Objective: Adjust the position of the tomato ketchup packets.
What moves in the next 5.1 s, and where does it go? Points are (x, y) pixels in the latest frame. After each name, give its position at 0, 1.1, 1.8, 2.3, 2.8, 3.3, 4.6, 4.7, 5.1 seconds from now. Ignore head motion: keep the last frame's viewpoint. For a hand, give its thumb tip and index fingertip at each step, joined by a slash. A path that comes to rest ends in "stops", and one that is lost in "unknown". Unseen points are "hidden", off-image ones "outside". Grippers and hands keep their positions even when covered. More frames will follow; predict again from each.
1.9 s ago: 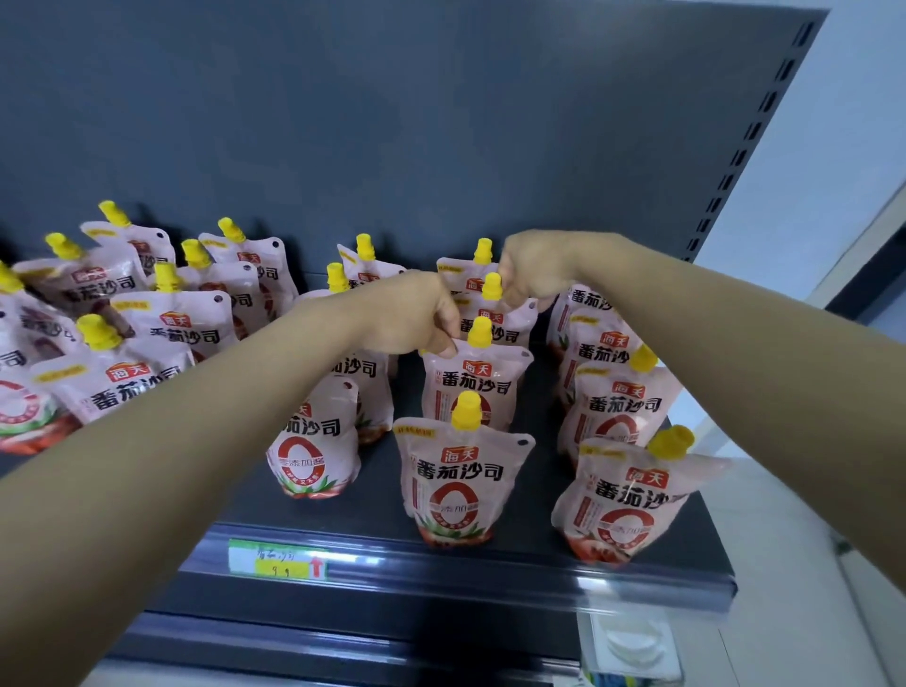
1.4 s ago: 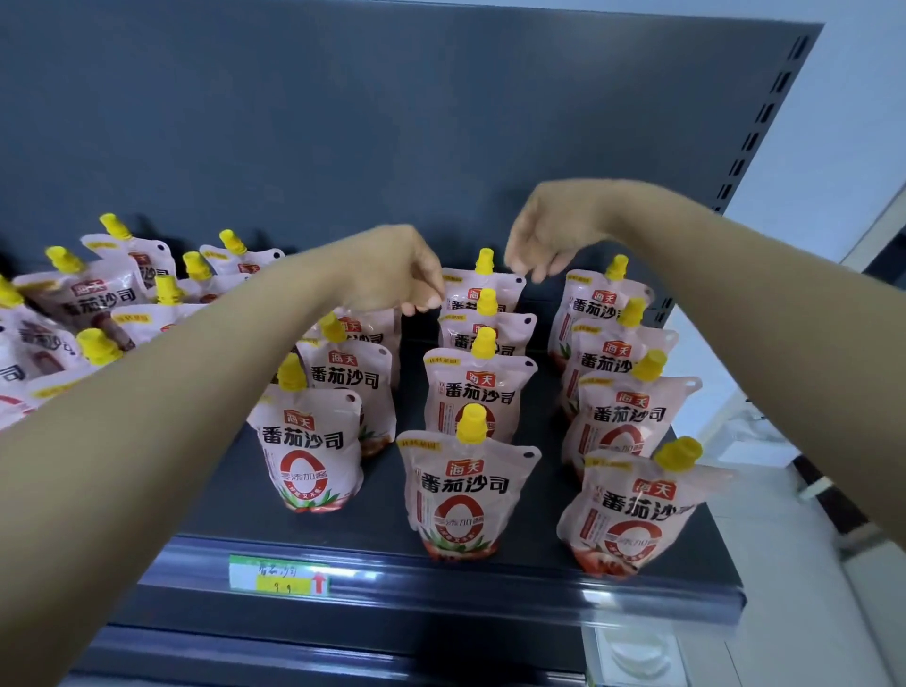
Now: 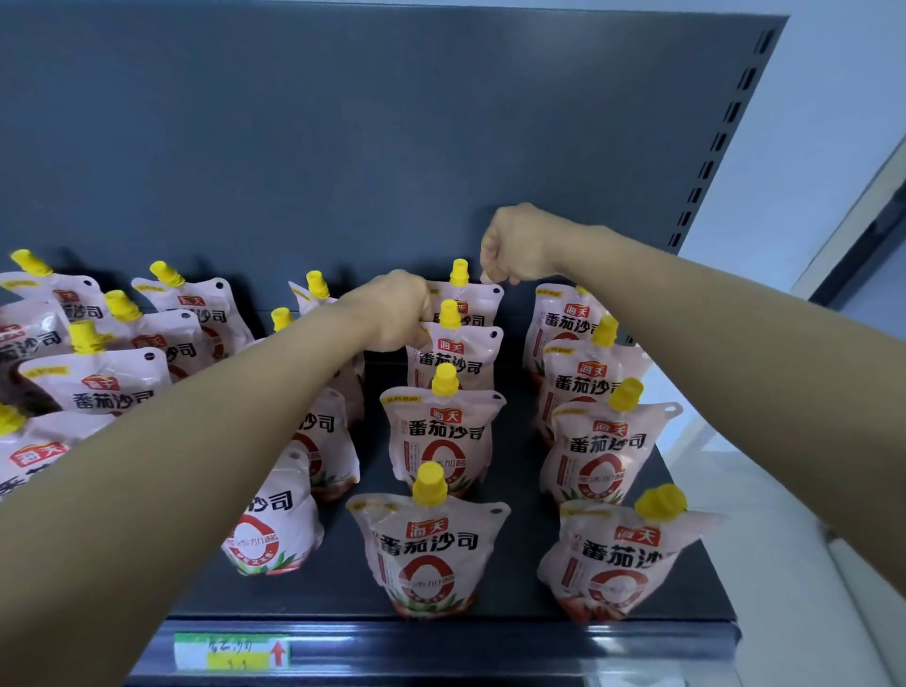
pink ketchup pouch with yellow cap: (452, 358) (449, 361) (425, 377) stops
pink ketchup pouch with yellow cap: (269, 517) (269, 517) (269, 517) (243, 513) (215, 550) stops
pink ketchup pouch with yellow cap: (323, 436) (323, 436) (323, 436) (294, 419) (284, 418) (267, 432) stops
left hand: (424, 345)/(403, 336) (409, 362)/(429, 355) (253, 369)/(253, 353) (191, 477)/(169, 501) (165, 499)/(156, 524) (149, 412)/(162, 425) (274, 350)/(247, 342) (271, 361)/(247, 349) (279, 355)/(276, 352)
right hand: (492, 271)/(494, 270) (492, 280)/(486, 284) (355, 312)/(349, 308) (257, 400)/(290, 386) (245, 388)/(272, 386) (212, 337)/(246, 346) (334, 297)/(340, 284) (334, 288)/(342, 280) (336, 270)/(356, 270)

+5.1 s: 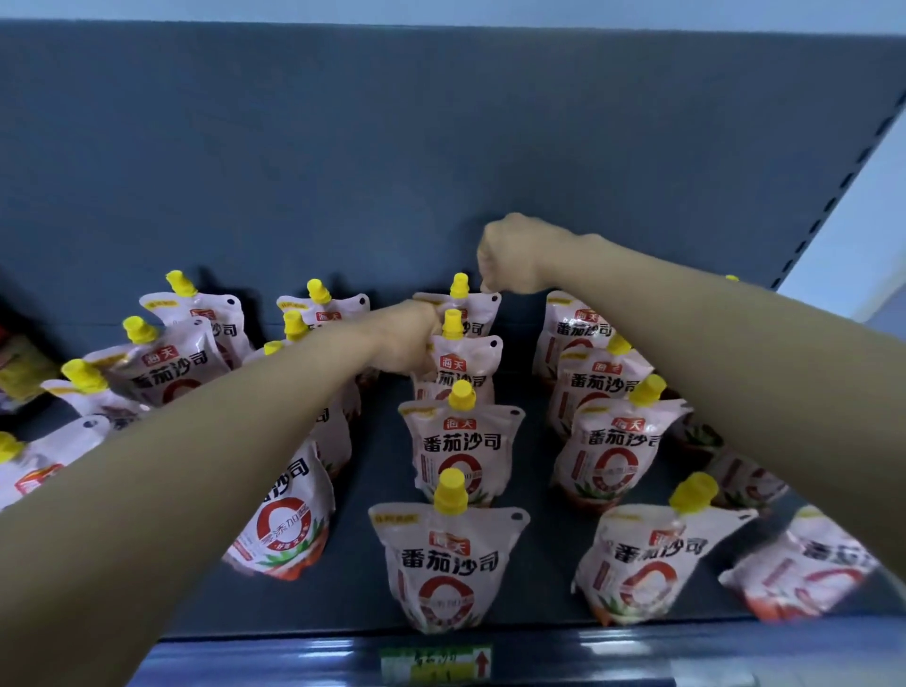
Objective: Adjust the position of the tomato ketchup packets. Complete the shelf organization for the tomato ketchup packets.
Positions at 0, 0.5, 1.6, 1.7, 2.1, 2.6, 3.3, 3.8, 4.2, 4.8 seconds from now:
pink ketchup pouch with yellow cap: (280, 510) (280, 510) (280, 510) (280, 510) (280, 510) (280, 510) (280, 510) (280, 510) (280, 510) (250, 563)
pink ketchup pouch with yellow cap: (326, 425) (326, 425) (326, 425) (326, 425) (326, 425) (326, 425) (326, 425) (326, 425) (284, 401) (281, 418)
pink ketchup pouch with yellow cap: (310, 353) (310, 353) (310, 353) (310, 353) (310, 353) (305, 358) (308, 355) (285, 358) stops
pink ketchup pouch with yellow cap: (326, 313) (326, 313) (326, 313) (326, 313) (326, 313) (329, 314) (323, 319) (279, 327) stops
left hand: (431, 368)/(428, 365) (433, 367)/(404, 351) (377, 344)/(396, 323) (330, 312)/(355, 298) (250, 352)/(259, 335) (280, 344)/(266, 344) (287, 334)/(293, 339) (251, 326)/(266, 313) (210, 416)/(220, 420) (225, 525)/(225, 526)
right hand: (487, 284)/(501, 283) (490, 293)/(504, 291) (470, 284)/(466, 277) (443, 285)/(441, 276) (349, 304)/(354, 284) (347, 305)/(358, 303) (349, 310)/(366, 312) (335, 298)/(334, 301) (299, 377)/(313, 363) (264, 391)/(294, 377)

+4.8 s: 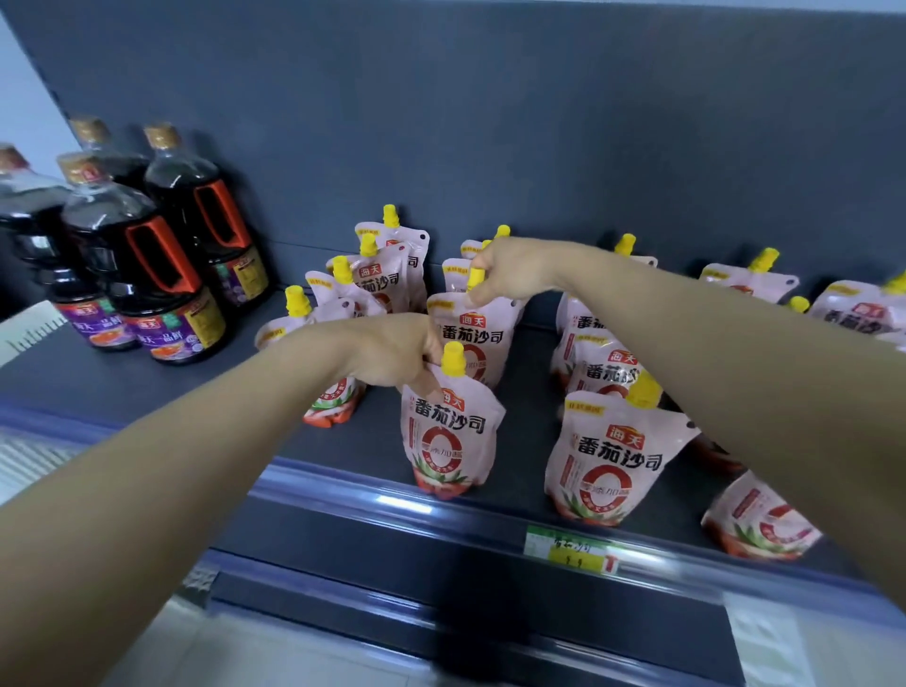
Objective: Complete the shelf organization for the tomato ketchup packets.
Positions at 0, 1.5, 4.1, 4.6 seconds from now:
pink ketchup pouch with yellow cap: (474, 329) (463, 353) stops
pink ketchup pouch with yellow cap: (344, 297) (344, 297) (339, 321) (333, 323)
left hand: (441, 393)/(438, 396) (314, 280)/(311, 269) (277, 305)/(285, 287) (290, 296)/(291, 305)
right hand: (465, 304)/(490, 298) (404, 270)/(407, 273) (352, 292)/(357, 292) (396, 246)/(400, 245)

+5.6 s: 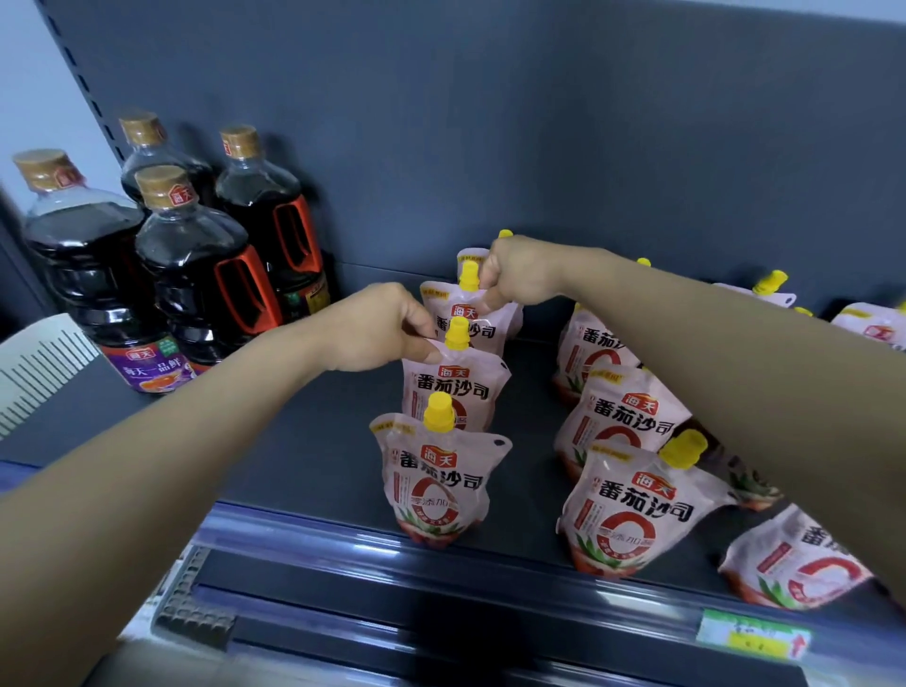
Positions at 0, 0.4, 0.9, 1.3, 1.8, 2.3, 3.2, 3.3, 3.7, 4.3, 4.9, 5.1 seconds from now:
pink ketchup pouch with yellow cap: (623, 414) (623, 414) (623, 414) (623, 414) (623, 414) (623, 414) (623, 414) (623, 414) (623, 414) (623, 414) (623, 414) (654, 410)
left hand: (441, 354)/(438, 354) (452, 332)/(443, 354) (416, 301)/(420, 294) (441, 298)/(442, 291) (432, 290)/(438, 298) (429, 295)/(437, 303) (444, 267)/(454, 258) (443, 263)/(450, 258) (446, 316)/(425, 330) (422, 432)/(428, 435) (599, 382)/(610, 371) (648, 466)/(657, 423)
right hand: (481, 309)/(508, 310) (472, 302)/(497, 308) (515, 299)/(499, 296) (519, 256)/(535, 254) (500, 263)/(513, 258) (488, 259)/(502, 266) (523, 231)/(523, 227) (524, 250)/(521, 247) (490, 292)/(499, 285) (445, 350)/(468, 344) (659, 335)/(661, 312) (650, 388)/(672, 377)

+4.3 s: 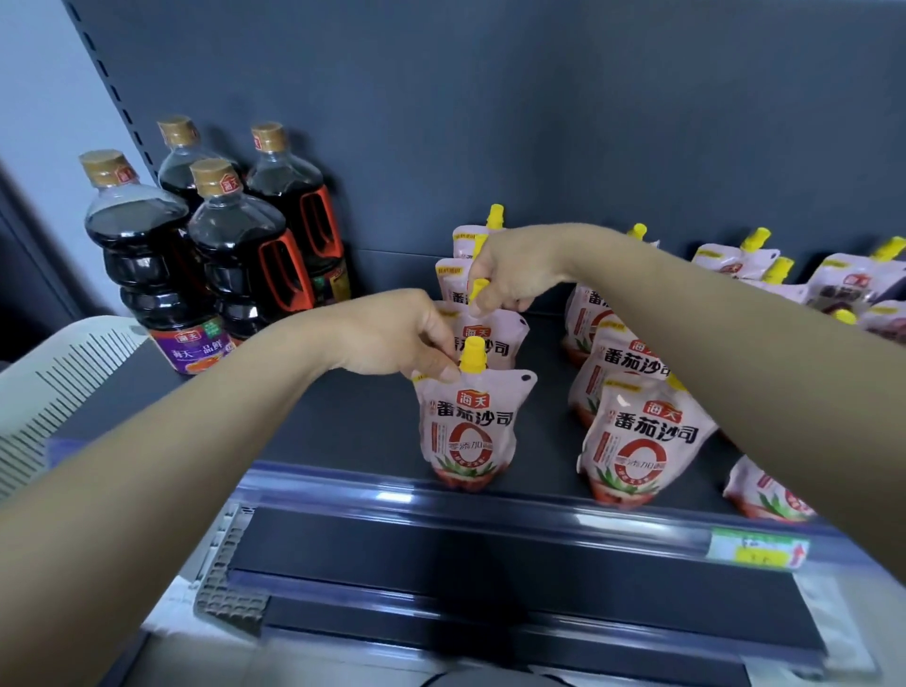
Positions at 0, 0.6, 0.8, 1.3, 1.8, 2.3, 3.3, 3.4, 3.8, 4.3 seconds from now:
pink ketchup pouch with yellow cap: (623, 363) (623, 363) (658, 353) (651, 349) (645, 353) (643, 352) (662, 353) stops
pink ketchup pouch with yellow cap: (592, 312) (592, 312) (592, 312) (592, 312) (618, 290) (618, 293) (618, 301) (618, 302) (620, 301) (625, 299)
pink ketchup pouch with yellow cap: (470, 422) (491, 428) stops
pink ketchup pouch with yellow cap: (481, 337) (526, 353) stops
left hand: (458, 376)/(462, 380) (612, 312)/(620, 303) (656, 389)/(662, 356) (661, 385)/(656, 391) (640, 333)/(630, 325) (610, 335)/(598, 339) (599, 279)/(601, 277) (597, 278)/(600, 281) (596, 278)/(596, 283) (597, 276)/(603, 277)
right hand: (470, 309)/(488, 305) (658, 282)/(659, 264) (653, 332)/(672, 323) (651, 323)/(648, 323) (654, 271)/(643, 261) (629, 274)/(633, 278) (625, 248)/(628, 251) (622, 247)/(631, 251) (616, 237)/(617, 246) (644, 219)/(644, 232)

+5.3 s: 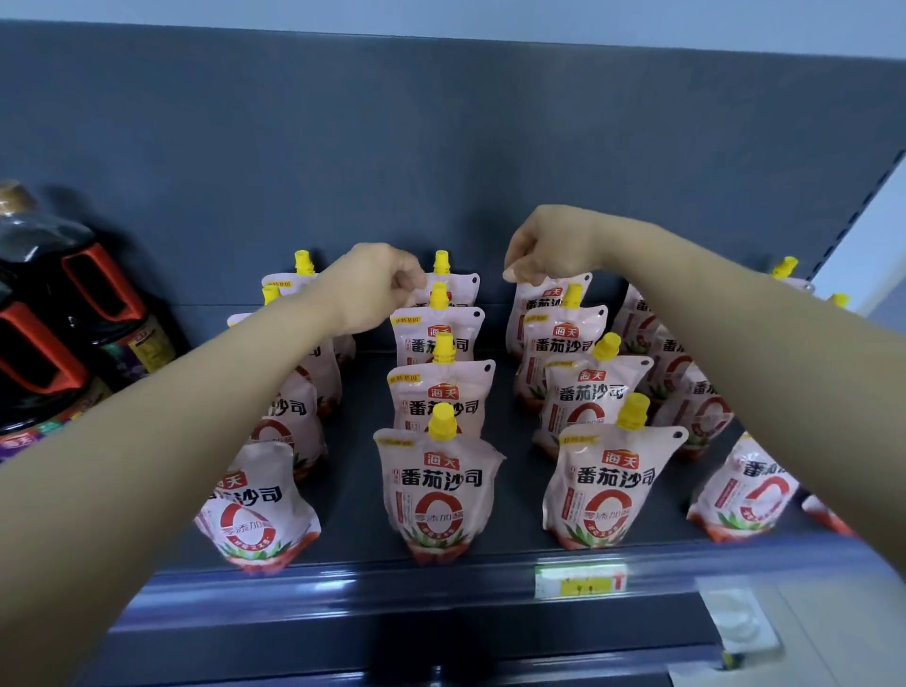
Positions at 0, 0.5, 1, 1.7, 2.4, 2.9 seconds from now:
pink ketchup pouch with yellow cap: (610, 484) (610, 484) (610, 484) (611, 483) (613, 485) (623, 505)
pink ketchup pouch with yellow cap: (592, 394) (592, 394) (592, 394) (603, 386) (616, 390) (625, 388)
pink ketchup pouch with yellow cap: (439, 492) (439, 492) (437, 497) (490, 520) stops
left hand: (402, 294)/(419, 290) (404, 434)/(421, 420) (418, 441)/(394, 455) (584, 433)/(591, 432) (600, 424)/(603, 416) (778, 433)/(770, 410)
right hand: (505, 273)/(508, 276) (483, 334)/(481, 330) (492, 346)/(489, 341) (606, 363)/(625, 366) (620, 354)/(614, 351) (768, 317)/(747, 296)

